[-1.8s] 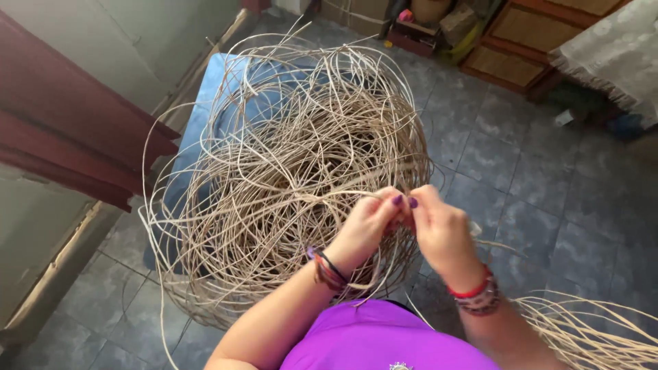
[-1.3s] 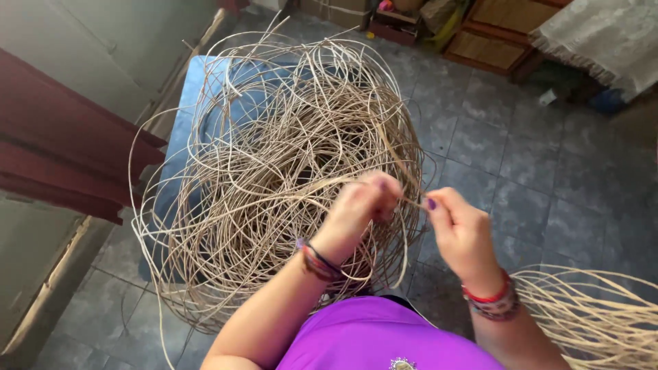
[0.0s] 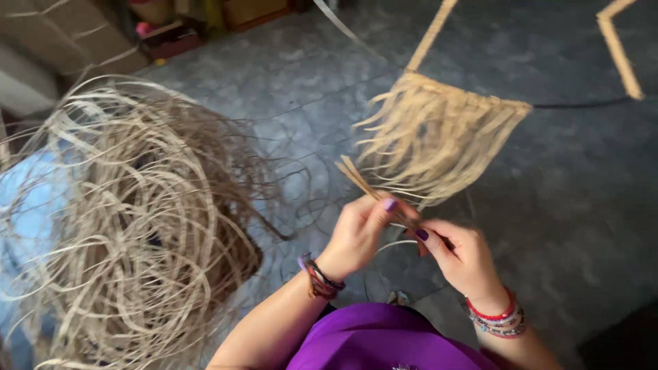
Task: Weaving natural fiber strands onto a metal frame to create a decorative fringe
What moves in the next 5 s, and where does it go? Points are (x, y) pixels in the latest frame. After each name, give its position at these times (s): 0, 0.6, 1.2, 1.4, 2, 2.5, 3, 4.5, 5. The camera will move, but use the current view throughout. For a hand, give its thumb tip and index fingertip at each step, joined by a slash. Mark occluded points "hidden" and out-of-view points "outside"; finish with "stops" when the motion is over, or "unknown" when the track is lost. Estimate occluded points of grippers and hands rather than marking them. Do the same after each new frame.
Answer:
tan fiber strand: (403, 218) (560, 265) (527, 267) (533, 236) (519, 200) (554, 181) (541, 153) (557, 156) (566, 133)
left hand: (393, 201)/(414, 214) (554, 311)/(539, 278) (513, 289)/(501, 221) (492, 248)/(497, 239) (476, 210)/(474, 209) (547, 185)/(545, 183) (497, 158)/(497, 155) (588, 189)/(573, 198) (554, 114)/(540, 102)
right hand: (421, 231)/(410, 233) (556, 298)/(543, 297) (562, 273)/(553, 274) (570, 241)/(560, 238) (563, 203)/(553, 208) (563, 179)/(557, 185) (592, 156)/(588, 160) (571, 155)/(556, 165) (585, 140)/(576, 135)

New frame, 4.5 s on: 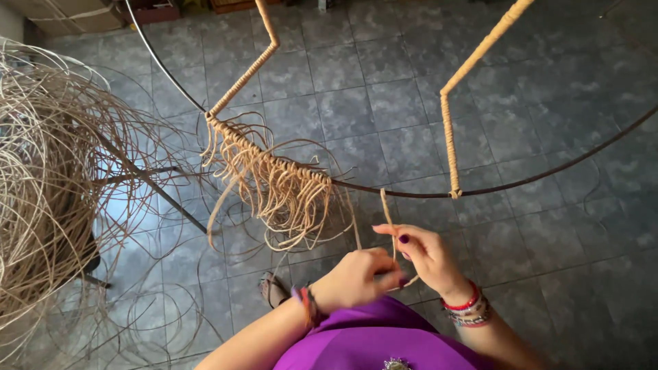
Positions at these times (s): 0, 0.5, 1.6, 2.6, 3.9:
tan fiber strand: (392, 231) (396, 210) (402, 195) (415, 205) (375, 220)
left hand: (407, 277)/(398, 281) (387, 186)/(382, 169) (361, 210)/(372, 201) (378, 211)/(372, 211) (332, 142)/(335, 177)
right hand: (400, 235)/(387, 241) (413, 224)/(404, 215) (412, 203)/(403, 217) (428, 200)/(417, 215) (385, 245)/(383, 239)

